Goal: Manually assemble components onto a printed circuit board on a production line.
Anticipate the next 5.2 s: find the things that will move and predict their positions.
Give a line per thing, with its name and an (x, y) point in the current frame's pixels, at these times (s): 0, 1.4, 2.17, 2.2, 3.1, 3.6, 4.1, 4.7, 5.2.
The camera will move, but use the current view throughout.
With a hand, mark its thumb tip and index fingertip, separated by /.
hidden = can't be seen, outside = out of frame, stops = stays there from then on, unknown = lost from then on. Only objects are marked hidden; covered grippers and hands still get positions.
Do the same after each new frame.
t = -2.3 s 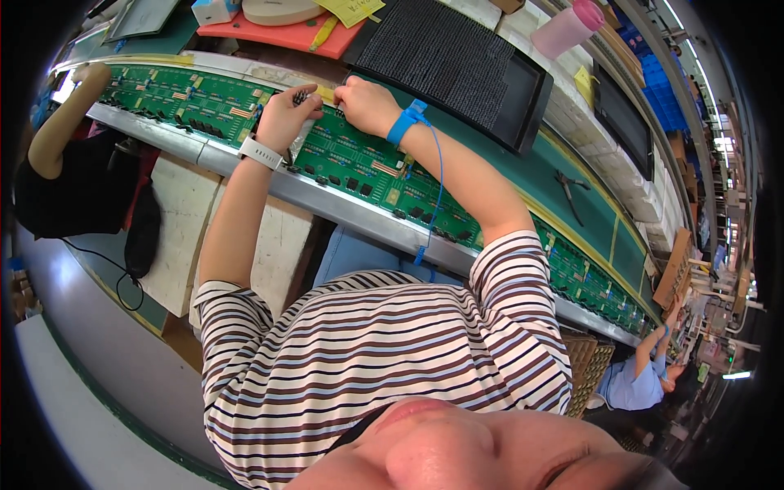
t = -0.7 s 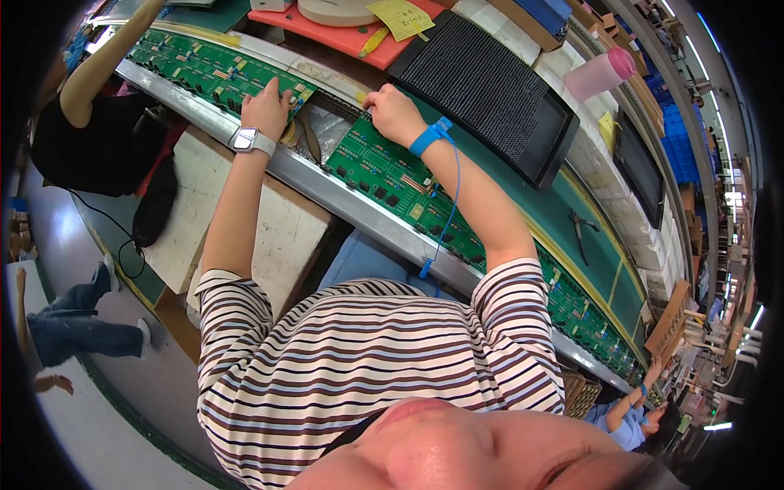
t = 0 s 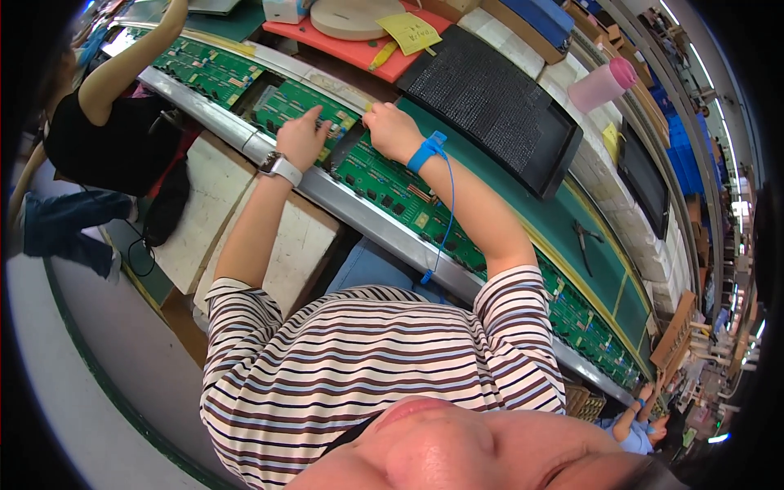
green circuit board: (300, 119) (347, 148) stops
bunch of small black components: hidden (377, 131) hidden hidden (344, 120) hidden hidden hidden hidden
left hand: (330, 123)/(320, 108) (393, 126)/(397, 118) (344, 114)/(344, 110) (344, 114)/(344, 111) (360, 111)/(357, 99) (335, 142)/(312, 109) (329, 144)/(303, 113) (330, 133)/(304, 113) (334, 133)/(306, 113)
right hand: (373, 128)/(370, 127) (381, 142)/(381, 136) (383, 123)/(377, 123) (383, 124)/(377, 124) (351, 126)/(349, 119) (375, 115)/(368, 114) (375, 120)/(369, 119) (445, 237)/(438, 229) (430, 283)/(425, 278)

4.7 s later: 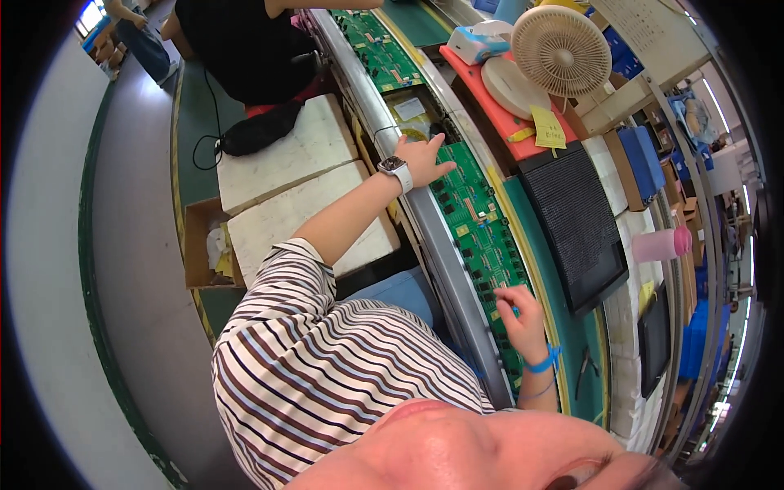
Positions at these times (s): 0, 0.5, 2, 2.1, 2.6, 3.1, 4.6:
left hand: (452, 166)/(439, 136) (455, 168)/(440, 137) (431, 161)/(419, 122) (413, 132)/(399, 89) outside (388, 188)/(397, 151) (393, 197)/(394, 151)
right hand: (500, 301)/(498, 293) (464, 332)/(463, 326) stops

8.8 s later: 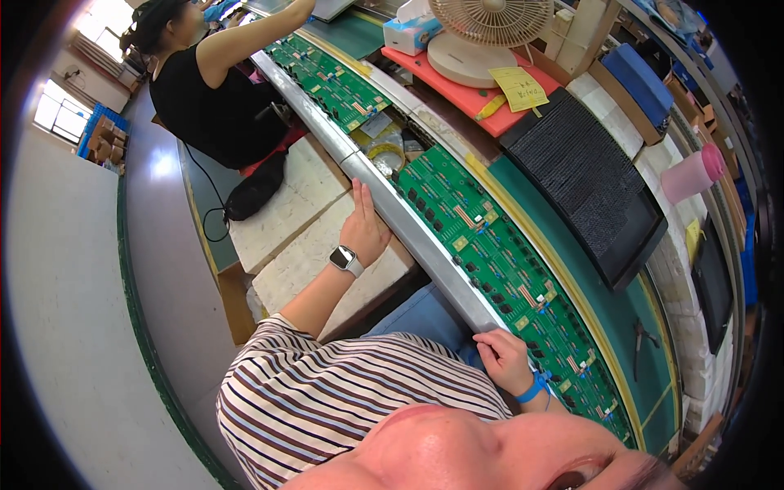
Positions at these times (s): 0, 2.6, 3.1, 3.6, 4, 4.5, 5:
left hand: (386, 232)/(360, 184) (450, 263)/(440, 210) (454, 264)/(444, 210) (458, 265)/(444, 210) (459, 266)/(447, 210) (459, 265)/(451, 211) (449, 242)/(438, 190)

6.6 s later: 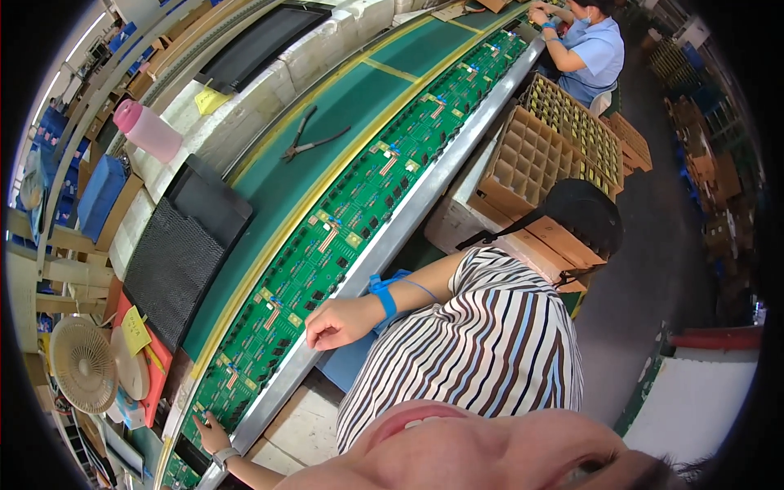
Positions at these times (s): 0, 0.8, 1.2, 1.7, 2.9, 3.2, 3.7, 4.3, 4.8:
left hand: (206, 413)/(189, 413) (216, 392)/(205, 399) (230, 379)/(216, 390) (242, 372)/(225, 383) unknown
right hand: (319, 349)/(314, 349) (330, 338)/(326, 338) (202, 232)/(195, 223) (204, 216)/(191, 203) stops

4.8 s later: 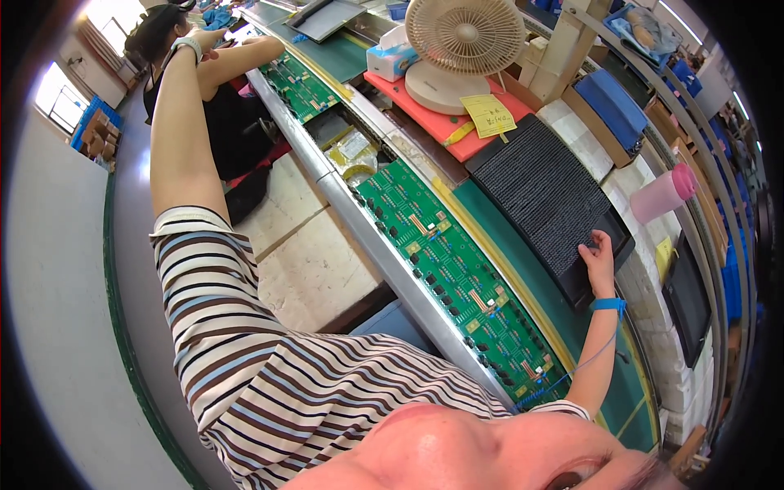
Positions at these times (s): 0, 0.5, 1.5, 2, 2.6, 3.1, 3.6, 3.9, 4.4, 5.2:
bunch of small black components: hidden hidden hidden (582, 238) (499, 260) (457, 236) (411, 210) (413, 211) (425, 227) (460, 242)
small black component with metal pins: hidden hidden hidden hidden hidden (475, 246) (493, 239) (499, 243) (504, 262) (499, 266)
left hand: (227, 27)/(208, 42) (264, 28)/(246, 11) (440, 316)/(466, 264) (431, 309)/(454, 275) (500, 274)/(508, 245) (468, 246)/(471, 241) (420, 215)/(419, 202) (421, 219)/(419, 207) (433, 234)/(431, 223) (472, 251)/(475, 247)
right hand: (580, 246)/(592, 231) (578, 247)/(592, 231) (569, 244)/(583, 221) (575, 245)/(589, 223) (490, 277)/(520, 239) (471, 254)/(475, 245) (497, 243)/(494, 241) (503, 244)/(496, 240) (508, 261)/(503, 257) (502, 271)/(500, 264)

